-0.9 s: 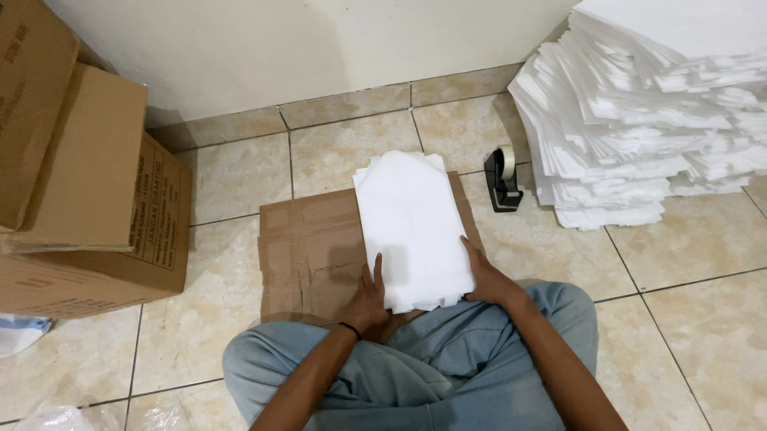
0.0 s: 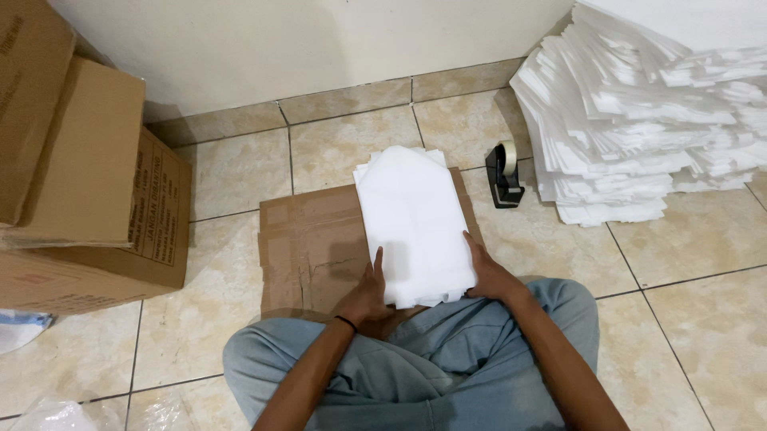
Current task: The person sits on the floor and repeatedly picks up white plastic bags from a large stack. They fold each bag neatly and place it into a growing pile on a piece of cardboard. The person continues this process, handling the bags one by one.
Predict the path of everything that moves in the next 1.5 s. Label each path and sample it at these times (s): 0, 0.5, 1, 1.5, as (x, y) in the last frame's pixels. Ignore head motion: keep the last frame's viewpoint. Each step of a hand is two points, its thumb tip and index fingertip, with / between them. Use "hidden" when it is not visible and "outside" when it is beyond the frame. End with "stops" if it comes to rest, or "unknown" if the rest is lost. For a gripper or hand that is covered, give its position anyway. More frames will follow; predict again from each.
left hand: (386, 307)/(380, 246) (383, 245)/(362, 249) (386, 240)/(369, 247) (378, 240)/(367, 244)
right hand: (463, 295)/(463, 230) (465, 224)/(471, 225) (458, 229)/(462, 233) (453, 228)/(455, 230)

